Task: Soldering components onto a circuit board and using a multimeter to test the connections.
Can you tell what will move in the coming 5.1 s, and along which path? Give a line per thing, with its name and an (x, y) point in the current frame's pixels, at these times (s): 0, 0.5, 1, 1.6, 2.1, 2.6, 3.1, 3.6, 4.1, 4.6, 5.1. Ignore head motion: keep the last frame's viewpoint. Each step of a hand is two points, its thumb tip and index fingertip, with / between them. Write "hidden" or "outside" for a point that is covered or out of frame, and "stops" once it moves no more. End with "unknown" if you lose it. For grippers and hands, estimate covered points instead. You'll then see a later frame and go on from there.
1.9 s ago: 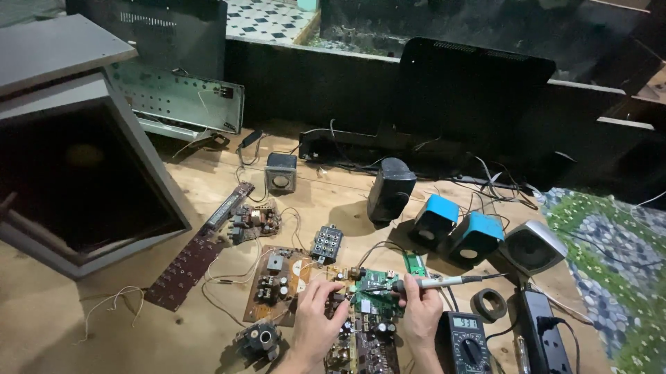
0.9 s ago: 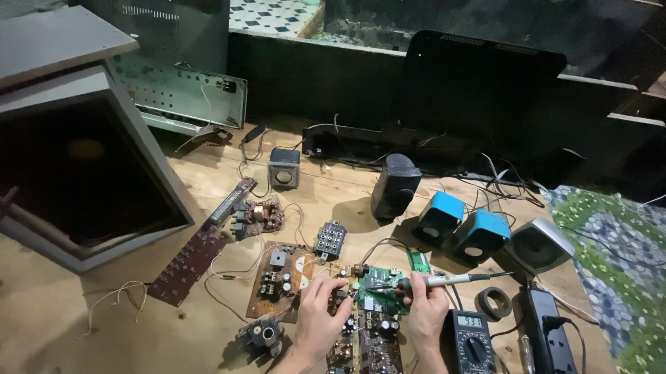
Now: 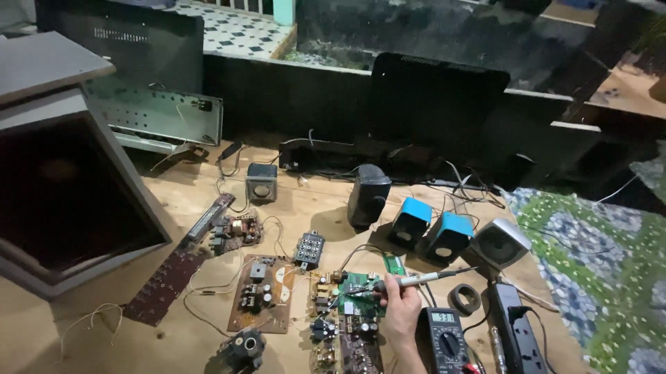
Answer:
left hand: (368, 319)/(375, 309) (343, 307)/(344, 302) (335, 302)/(336, 292) stops

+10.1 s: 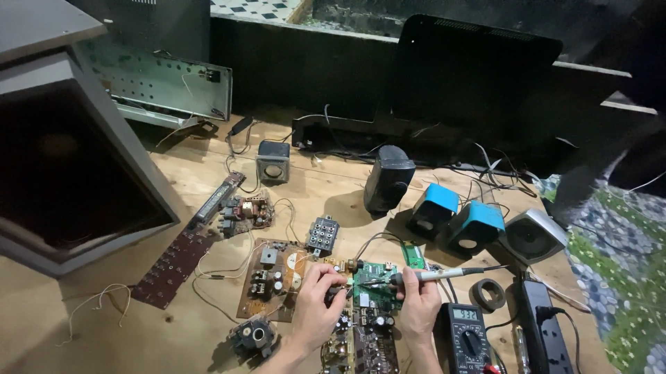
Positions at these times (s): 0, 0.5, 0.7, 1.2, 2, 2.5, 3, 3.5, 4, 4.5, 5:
soldering iron with light gray handle: (421, 275) (423, 276) (423, 276) (424, 276) (424, 276) (424, 279) (413, 280) (420, 279) (406, 283) (424, 279) (423, 278)
right hand: (409, 269)/(404, 272) (411, 269)/(405, 273) (410, 270)/(405, 273) (410, 268)/(406, 272) (411, 270)/(406, 272) (410, 272)/(406, 275) (396, 276)/(391, 279) (406, 274)/(400, 280) (387, 285)/(385, 291) (406, 274)/(403, 280) (409, 271)/(403, 274)

